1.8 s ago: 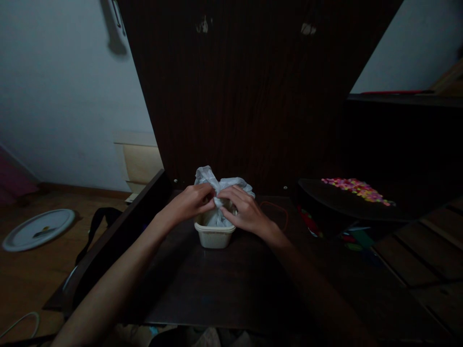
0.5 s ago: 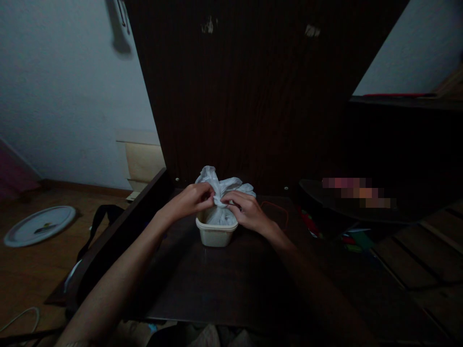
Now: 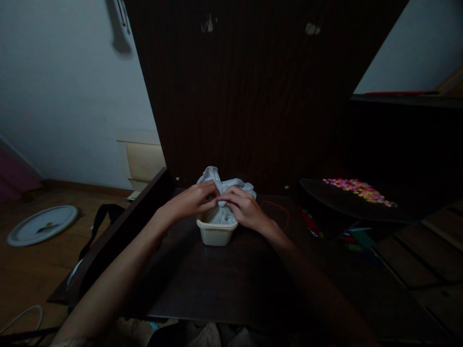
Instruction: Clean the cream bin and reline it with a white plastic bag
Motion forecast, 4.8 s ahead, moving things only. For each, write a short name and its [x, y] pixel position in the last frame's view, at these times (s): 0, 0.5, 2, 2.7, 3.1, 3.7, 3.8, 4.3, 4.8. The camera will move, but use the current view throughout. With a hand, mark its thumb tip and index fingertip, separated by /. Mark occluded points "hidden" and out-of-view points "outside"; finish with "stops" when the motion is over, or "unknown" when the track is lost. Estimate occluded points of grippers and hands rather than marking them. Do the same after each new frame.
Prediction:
white plastic bag: [221, 193] [220, 193] [218, 194] [220, 201] [223, 201] [220, 208] [221, 208] [220, 205] [218, 209]
left hand: [218, 201]/[217, 202] [216, 200]/[216, 201] [215, 200]/[213, 201] [215, 201]/[215, 200] [215, 202]/[215, 201] [212, 202]/[211, 201] [213, 202]/[212, 202] [215, 199]/[214, 199] [213, 204]/[213, 193]
right hand: [226, 202]/[215, 203] [228, 201]/[220, 205] [215, 210]/[219, 207] [220, 210]/[223, 217] [217, 216]/[227, 214] [220, 217]/[228, 224] [222, 213]/[231, 222] [220, 210]/[226, 210] [225, 205]/[223, 208]

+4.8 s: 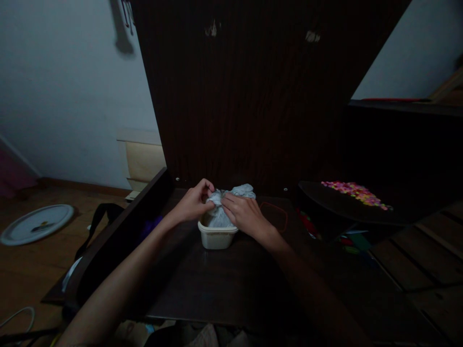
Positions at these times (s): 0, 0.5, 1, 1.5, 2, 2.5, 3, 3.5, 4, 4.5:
white plastic bag: [218, 209] [220, 210] [221, 212] [223, 215] [219, 217] [219, 216] [232, 195] [236, 185] [209, 208] [219, 191]
left hand: [213, 204]/[213, 194] [214, 200]/[218, 194] [216, 202]/[220, 204] [215, 207]/[217, 212] [216, 200]/[219, 200] [213, 201]/[221, 194] [212, 207]/[221, 192] [231, 204]/[229, 191] [217, 179]/[217, 174] [199, 164]/[198, 175]
right hand: [225, 205]/[223, 208] [226, 205]/[223, 212] [224, 206]/[221, 212] [230, 203]/[226, 209] [219, 210]/[223, 206] [221, 208]/[224, 216] [258, 178]/[261, 181] [274, 144]/[242, 148] [226, 192]/[224, 185] [243, 173]/[239, 174]

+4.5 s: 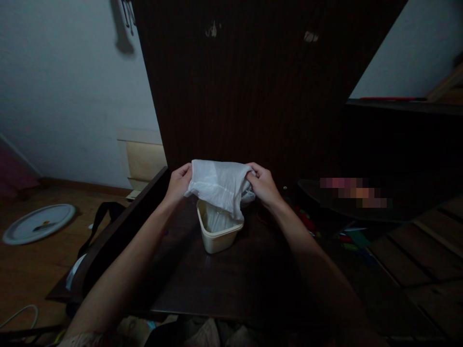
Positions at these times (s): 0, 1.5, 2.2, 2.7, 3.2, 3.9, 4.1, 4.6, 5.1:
white plastic bag: [220, 189] [227, 186] [231, 188] [228, 212] [214, 224] [214, 227] [217, 230] [219, 225] [217, 222]
small cream bin: [220, 234] [220, 234] [220, 234] hidden hidden [219, 229] [222, 228] [220, 223] [220, 221]
left hand: [201, 163]/[199, 173] [197, 159]/[198, 159] [213, 204]/[228, 193] [221, 211]/[219, 215] [210, 212]/[223, 188] [208, 223]/[203, 194] [211, 237]/[198, 196] [217, 244]/[197, 197] [201, 236]/[201, 227]
right hand: [243, 171]/[239, 172] [245, 164]/[245, 174] [254, 150]/[257, 167] [252, 167]/[256, 176] [225, 212]/[210, 207] [235, 212]/[231, 206] [238, 211]/[235, 206] [241, 217]/[240, 211] [245, 231]/[238, 228]

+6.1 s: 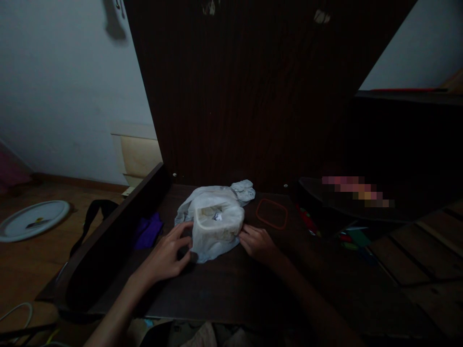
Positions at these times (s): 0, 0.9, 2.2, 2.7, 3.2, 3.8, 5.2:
left hand: [189, 251]/[190, 254] [194, 201]/[197, 192] [217, 242]/[217, 248] [225, 237]/[222, 258] [183, 245]/[181, 260] [219, 252]/[212, 261] [217, 268]/[208, 284]
right hand: [240, 238]/[238, 242] [232, 194]/[230, 193] [233, 207]/[237, 212] [237, 210]/[239, 215] [241, 206]/[243, 209] [234, 224]/[238, 221] [234, 203]/[234, 205]

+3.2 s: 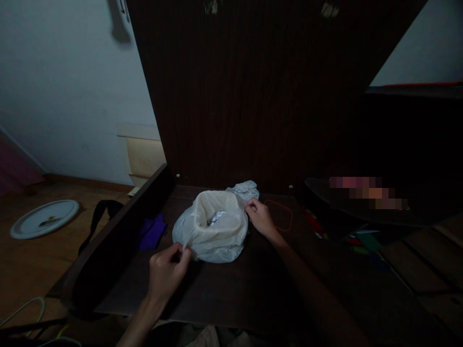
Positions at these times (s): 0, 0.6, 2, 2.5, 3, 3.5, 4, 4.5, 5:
white plastic bag: [213, 227] [213, 227] [213, 230] [210, 237] stops
small cream bin: [218, 223] [218, 223] [218, 223] [218, 223] [210, 229] [214, 230] [215, 232] stops
left hand: [186, 247]/[184, 261] [222, 255]/[215, 263] [220, 270]/[211, 287] [200, 213]/[199, 189] [210, 224]/[210, 197] [201, 218]/[208, 200] [200, 218]/[206, 197] [192, 210]/[195, 204] [189, 225]/[193, 226]
right hand: [245, 207]/[246, 210] [237, 225]/[241, 223] [237, 204]/[238, 206] [214, 226]/[204, 221] [215, 236]/[206, 229] [215, 233]/[212, 231] [205, 235]/[205, 229] [215, 231]/[206, 230] [217, 219]/[211, 220]

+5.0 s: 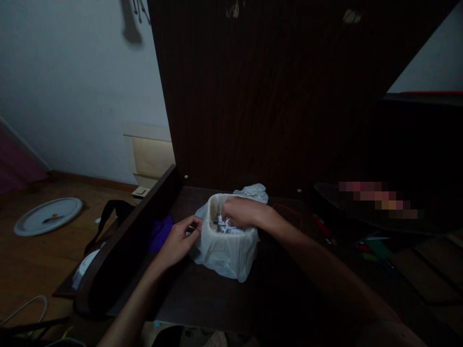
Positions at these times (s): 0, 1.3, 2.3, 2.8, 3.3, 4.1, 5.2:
red-brown bin rim ring: [288, 218] [288, 218] [288, 218] [288, 220] [275, 211] [238, 217] [239, 214]
left hand: [202, 229]/[205, 230] [229, 247]/[208, 192] [233, 249]/[220, 199] [223, 251]/[209, 195] [225, 238]/[214, 194] [223, 232]/[223, 199] [227, 246]/[227, 203]
right hand: [229, 223]/[222, 224] [243, 253]/[246, 195] [286, 237]/[294, 206] [287, 235]/[290, 211] [272, 237]/[272, 192] [247, 246]/[238, 193] [253, 243]/[246, 192]

